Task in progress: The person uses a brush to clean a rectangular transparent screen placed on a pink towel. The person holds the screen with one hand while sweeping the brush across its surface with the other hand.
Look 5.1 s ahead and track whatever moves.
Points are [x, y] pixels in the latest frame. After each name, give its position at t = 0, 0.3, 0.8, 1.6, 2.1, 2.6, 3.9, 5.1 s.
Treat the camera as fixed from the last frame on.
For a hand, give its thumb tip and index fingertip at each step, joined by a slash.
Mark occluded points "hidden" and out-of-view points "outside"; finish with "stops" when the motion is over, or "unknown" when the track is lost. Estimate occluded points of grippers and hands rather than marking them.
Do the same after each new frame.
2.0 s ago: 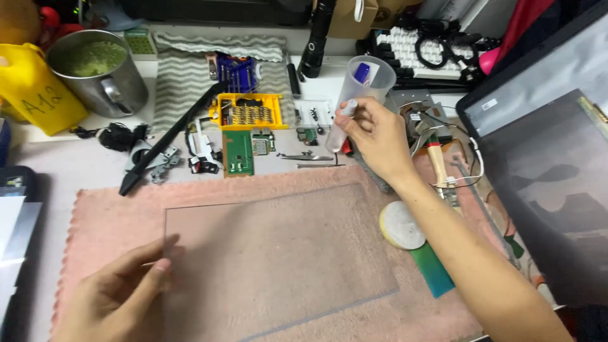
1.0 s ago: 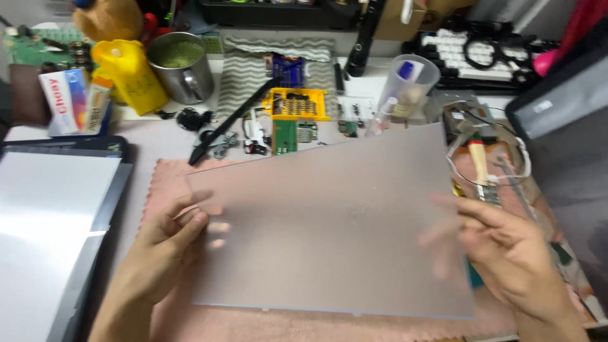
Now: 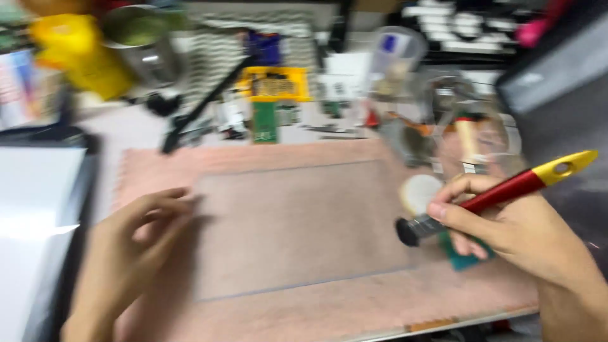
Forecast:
red and yellow brush with black bristles: [499, 195] [311, 176] [214, 159] [235, 188] [238, 266] [244, 156] [296, 175] [340, 277]
left hand: [188, 223]/[190, 215] [179, 217]/[180, 211] [186, 233]/[163, 171] [179, 217]/[168, 174] [181, 218]/[171, 175] [178, 215]/[175, 176] [197, 227]/[184, 184] [195, 228]/[190, 196]
right hand: [430, 208]/[433, 216] [276, 195]/[279, 198] [191, 181]/[188, 178] [204, 210]/[216, 216] [203, 289]/[192, 279] [217, 175]/[232, 188] [279, 196]/[281, 192] [309, 292]/[305, 291]

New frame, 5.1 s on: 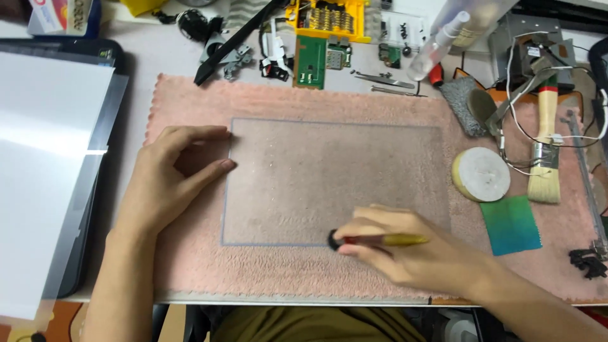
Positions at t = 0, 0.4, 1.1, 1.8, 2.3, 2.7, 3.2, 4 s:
red and yellow brush with black bristles: [378, 240] [379, 111] [411, 167] [430, 212] [434, 227] [450, 219] [436, 224] [461, 229]
right hand: [344, 250]/[338, 247] [345, 133]/[338, 133] [373, 174]/[369, 179] [382, 191]/[377, 192] [379, 214]/[374, 212] [395, 221]/[386, 222] [390, 227]/[378, 226] [400, 237]/[384, 232]

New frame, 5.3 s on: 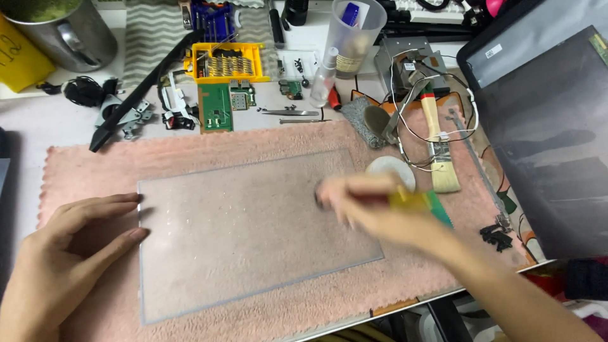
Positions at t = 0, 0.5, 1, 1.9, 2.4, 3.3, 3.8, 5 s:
red and yellow brush with black bristles: [372, 198] [363, 150] [510, 176] [443, 203] [190, 196] [197, 193] [222, 168] [251, 174]
round white and yellow sponge: [390, 174] [392, 177] [394, 179] [308, 126] stops
left hand: [140, 236]/[137, 207] [144, 215]/[152, 192] [393, 211]/[385, 167] [174, 167]/[174, 151] [93, 218]/[82, 188] [105, 226]/[85, 187] [130, 246]/[101, 192] [128, 247]/[104, 192]
right hand: [329, 192]/[326, 212] [333, 145]/[326, 148] [471, 145]/[459, 133] [398, 187]/[398, 188] [155, 206]/[147, 197] [160, 219]/[151, 214] [184, 190]/[179, 189] [213, 203]/[211, 201]

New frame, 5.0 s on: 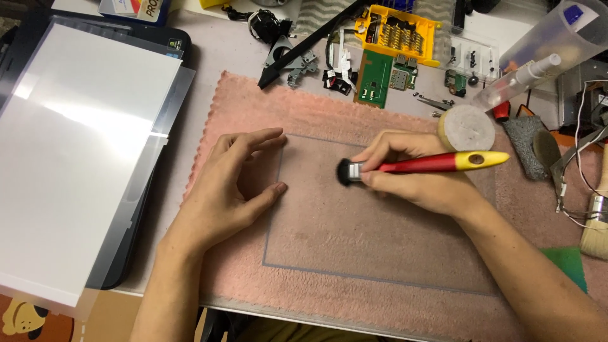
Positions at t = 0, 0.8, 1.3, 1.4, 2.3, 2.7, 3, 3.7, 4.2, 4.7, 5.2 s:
red and yellow brush with black bristles: [420, 164] [442, 168] [448, 174] [452, 178] [475, 175] [465, 179] [476, 176] [481, 182] [524, 181] [530, 187] [537, 191]
left hand: [281, 190]/[280, 134] [283, 190]/[288, 140] [283, 190]/[289, 140] [283, 189]/[288, 140] [284, 185]/[288, 127] [284, 188]/[285, 131] [285, 188]/[284, 131] [281, 166]/[291, 137] [270, 157]/[283, 141] [275, 169]/[282, 146] [166, 165]/[169, 147]
right hand: [364, 178]/[367, 176] [385, 167]/[390, 167] [389, 171]/[392, 168] [394, 179]/[397, 176] [419, 172]/[421, 169] [414, 179]/[414, 166] [420, 173]/[419, 159] [422, 175]/[425, 172] [452, 177]/[462, 178] [462, 168]/[469, 170] [453, 188]/[459, 187]

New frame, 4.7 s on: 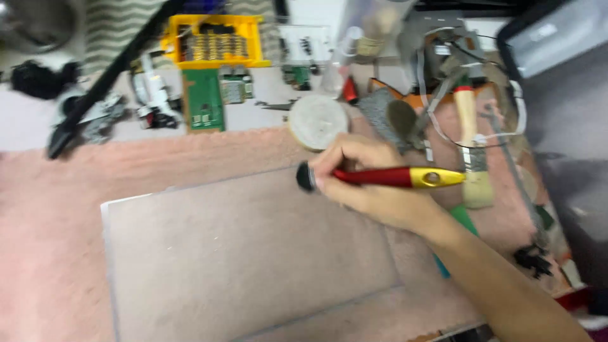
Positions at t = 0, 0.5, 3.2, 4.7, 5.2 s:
red and yellow brush with black bristles: [382, 177] [391, 178] [412, 167] [395, 165] [397, 164]
left hand: [103, 256]/[102, 226] [9, 276]/[5, 252] outside [118, 245]/[118, 203] [68, 252]/[79, 211]
right hand: [317, 177]/[322, 178] [320, 198]/[324, 196] [355, 184]/[358, 179] [351, 195]/[354, 188] [356, 187]/[359, 181]

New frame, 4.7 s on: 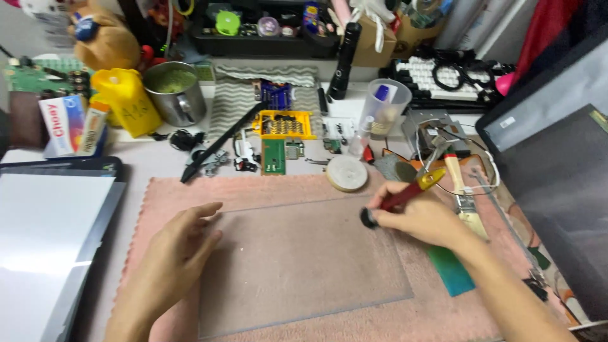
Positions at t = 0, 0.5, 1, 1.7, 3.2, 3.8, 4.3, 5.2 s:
red and yellow brush with black bristles: [403, 197] [405, 201] [402, 199] [397, 201] [374, 201] [354, 203] [336, 210] [304, 205]
left hand: [219, 235]/[221, 210] [198, 228]/[201, 211] [205, 234]/[205, 217] [200, 222]/[202, 201] [200, 227]/[207, 213] stops
right hand: [373, 218]/[375, 214] [377, 216]/[379, 215] [379, 217]/[382, 216] [370, 214]/[371, 216] [351, 219]/[349, 222] [329, 224]/[326, 223] [313, 218]/[307, 221] [287, 227]/[290, 232]

